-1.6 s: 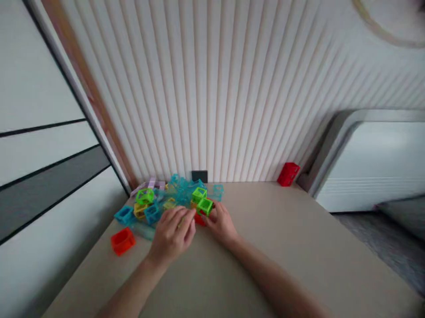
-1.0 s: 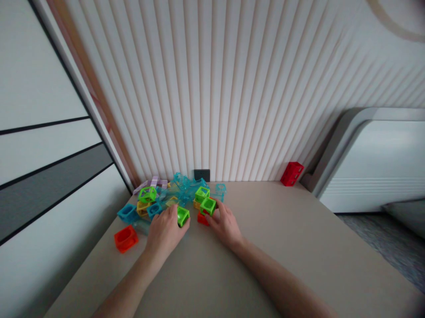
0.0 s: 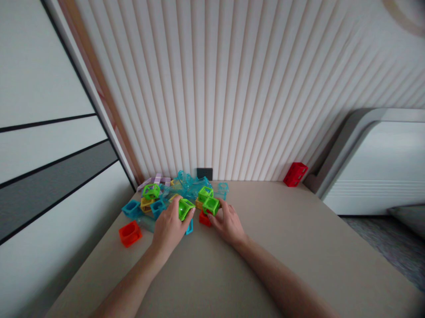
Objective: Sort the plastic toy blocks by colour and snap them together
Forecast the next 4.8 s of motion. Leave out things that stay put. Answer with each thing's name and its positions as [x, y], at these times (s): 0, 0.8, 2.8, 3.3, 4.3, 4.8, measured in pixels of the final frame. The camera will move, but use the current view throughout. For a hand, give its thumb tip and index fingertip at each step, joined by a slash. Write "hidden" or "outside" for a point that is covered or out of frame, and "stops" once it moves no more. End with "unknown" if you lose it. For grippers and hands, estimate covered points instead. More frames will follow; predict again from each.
blue cube block: [189, 227] [193, 233] [208, 238] stops
blue cube block: [131, 209] [131, 209] [131, 209] [131, 209] [144, 204] [144, 205]
green cube block: [185, 209] [187, 210] [194, 219] stops
left hand: [191, 208]/[182, 197] [193, 208]/[185, 200] [139, 210]/[135, 206] [138, 208]/[136, 205] [141, 207]/[145, 197] [143, 208]/[145, 195]
right hand: [210, 215]/[214, 200] [193, 241]/[190, 225] [214, 246]/[205, 236] [212, 247]/[204, 236] [210, 249]/[201, 237] [210, 249]/[201, 238]

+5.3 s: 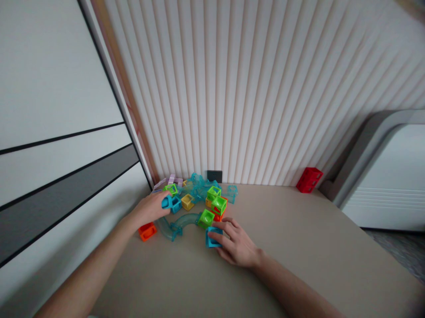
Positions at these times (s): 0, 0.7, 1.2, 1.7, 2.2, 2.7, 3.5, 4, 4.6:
blue cube block: [214, 237] [235, 214] [237, 213] [223, 218] [221, 218] [219, 216] stops
blue cube block: [178, 209] [214, 222] [220, 236] [218, 236] [216, 236] [215, 234] [218, 232] stops
right hand: [217, 246]/[209, 235] [239, 218]/[245, 204] [243, 213]/[241, 206] [224, 230]/[229, 208] [220, 232]/[227, 208] [224, 227]/[221, 221] [221, 229]/[219, 219] [222, 227]/[218, 219] [224, 225]/[219, 220]

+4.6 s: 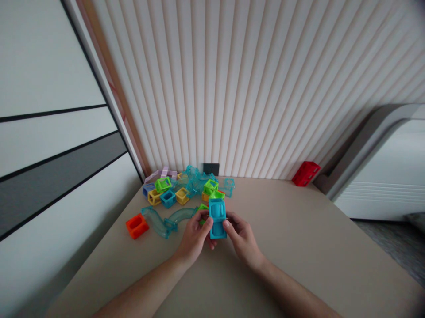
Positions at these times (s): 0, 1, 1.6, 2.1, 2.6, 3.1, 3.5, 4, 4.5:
blue cube block: [218, 209] [224, 214] [220, 219] [217, 225] [215, 228] [214, 228] [211, 232] [213, 229] [226, 215]
blue cube block: [218, 229] [221, 231] [220, 238] [218, 243] [216, 246] [215, 246] [214, 247] [215, 243] [235, 228]
blue cube block: [168, 199] [168, 199] [168, 199] [174, 199] [176, 198] [174, 195] [172, 192] [190, 188] [197, 208]
left hand: [214, 217]/[214, 217] [215, 225]/[216, 212] [170, 204]/[169, 200] [176, 201]/[171, 201] [176, 200]/[175, 195] [175, 198]/[178, 195] [170, 197]/[177, 193] [190, 186]/[188, 180] [203, 215]/[194, 198]
right hand: [224, 221]/[217, 215] [227, 228]/[222, 216] [225, 233]/[223, 222] [224, 239]/[220, 225] [222, 243]/[220, 228] [221, 244]/[218, 227] [219, 249]/[215, 227] [220, 244]/[218, 223] [235, 224]/[230, 207]

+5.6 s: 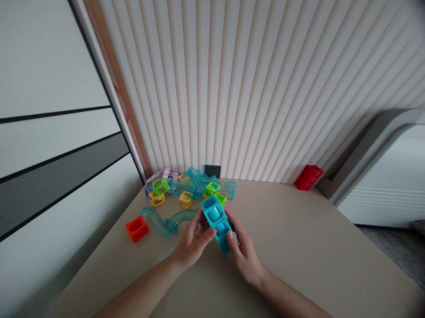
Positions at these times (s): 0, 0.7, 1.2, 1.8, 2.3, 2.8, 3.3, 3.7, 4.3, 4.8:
blue cube block: [220, 227] [222, 237] [223, 232] [223, 232] [221, 232] [222, 238] [225, 234] [224, 233] [225, 235] [226, 214]
blue cube block: [225, 243] [222, 258] [221, 251] [221, 251] [218, 253] [218, 259] [223, 251] [222, 245] [223, 247] [216, 224]
blue cube block: [213, 210] [222, 215] [225, 212] [224, 212] [224, 212] [227, 218] [228, 213] [225, 217] [226, 219] [237, 203]
left hand: [216, 227]/[217, 208] [220, 225]/[225, 213] [219, 223]/[221, 215] [219, 223]/[221, 215] [219, 222]/[222, 214] [219, 228]/[226, 220] [221, 227]/[221, 214] [221, 230]/[219, 216] [221, 234]/[220, 214] [223, 232]/[217, 212]
right hand: [227, 232]/[225, 212] [229, 227]/[222, 224] [230, 223]/[225, 220] [228, 224]/[224, 221] [234, 221]/[226, 226] [234, 226]/[232, 228] [232, 226]/[225, 219] [228, 231]/[224, 220] [232, 232]/[226, 219] [234, 220]/[228, 210]

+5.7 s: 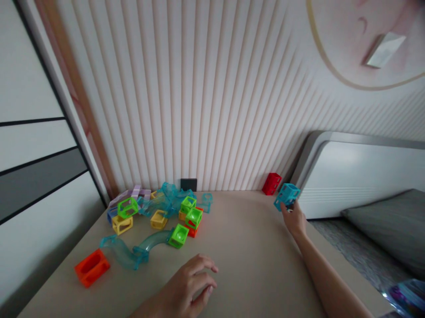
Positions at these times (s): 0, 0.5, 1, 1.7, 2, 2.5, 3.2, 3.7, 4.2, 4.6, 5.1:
green cube block: [179, 236] [179, 236] [179, 236] [179, 236] [180, 234] [182, 235] [181, 234] [179, 241] [181, 239] [186, 242] [188, 248]
green cube block: [194, 217] [194, 217] [194, 217] [194, 217] [194, 217] [193, 218] [197, 216] stops
left hand: [207, 289]/[219, 290] [208, 287]/[217, 290] [209, 283]/[216, 289] [201, 268]/[208, 265] [181, 235]/[184, 222] [183, 242]/[185, 221] [179, 240]/[181, 219] [173, 243]/[181, 224] [170, 248]/[184, 227] [172, 252]/[186, 229] [179, 243]/[189, 231]
right hand: [281, 201]/[287, 198] [279, 202]/[286, 197] [278, 204]/[282, 203] [253, 213]/[251, 205] [198, 229]/[198, 212] [196, 228]/[198, 209] [200, 225]/[201, 208] [202, 221]/[202, 205] [205, 220]/[201, 206] [206, 220]/[201, 207] [203, 223]/[202, 206]

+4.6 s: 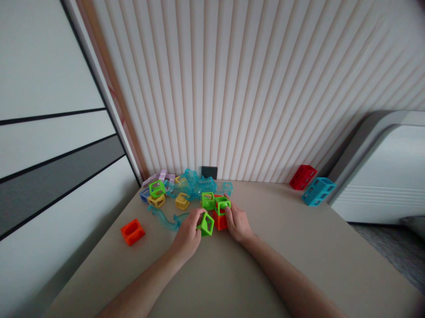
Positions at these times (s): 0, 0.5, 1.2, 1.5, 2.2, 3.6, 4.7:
green cube block: [207, 224] [209, 230] [205, 232] [203, 239] [223, 215] [222, 212] [235, 216]
green cube block: [157, 188] [157, 188] [157, 188] [157, 188] hidden [173, 179] [207, 217]
left hand: [194, 231]/[207, 213] [200, 225]/[209, 215] [202, 216]/[205, 217] [201, 221]/[205, 221] [176, 185]/[175, 181] [172, 188]/[181, 180] [207, 220]/[203, 203]
right hand: [226, 208]/[221, 194] [223, 210]/[223, 194] [223, 216]/[222, 200] [207, 254]/[206, 226] [223, 227]/[231, 209] [222, 222]/[228, 205] [234, 226]/[240, 207]

